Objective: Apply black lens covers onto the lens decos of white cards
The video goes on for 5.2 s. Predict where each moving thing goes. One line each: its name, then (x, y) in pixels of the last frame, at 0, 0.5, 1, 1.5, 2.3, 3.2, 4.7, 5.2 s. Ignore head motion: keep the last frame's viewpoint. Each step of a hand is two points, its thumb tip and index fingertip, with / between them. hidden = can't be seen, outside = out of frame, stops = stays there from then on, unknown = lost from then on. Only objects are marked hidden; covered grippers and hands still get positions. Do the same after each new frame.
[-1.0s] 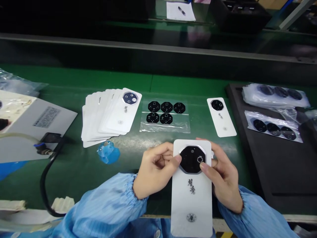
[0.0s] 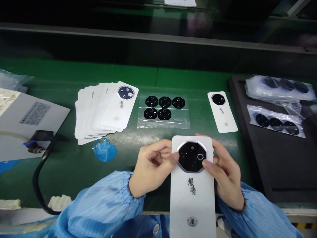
white card with black lens cover: (193, 187) (186, 180) (187, 183) (187, 185) (183, 167) (221, 113) (223, 116) (223, 116)
white card with bare blue-grey lens deco: (120, 106) (120, 106) (120, 106) (120, 106) (120, 106) (120, 106) (175, 159) (171, 162)
small white wiping cloth: (211, 152) (211, 152) (212, 154) (213, 155) (206, 147) (210, 154) stops
left hand: (178, 153)/(181, 156) (191, 164)/(181, 131) (183, 155)/(182, 133) (178, 153)/(181, 135) (168, 141)/(168, 127) (151, 119)/(152, 111) unknown
right hand: (203, 158)/(199, 138) (198, 158)/(197, 137) (199, 160)/(197, 138) (200, 161)/(197, 138) (193, 159)/(195, 134) (216, 113)/(223, 100) (172, 181)/(183, 143) (167, 183)/(174, 136)

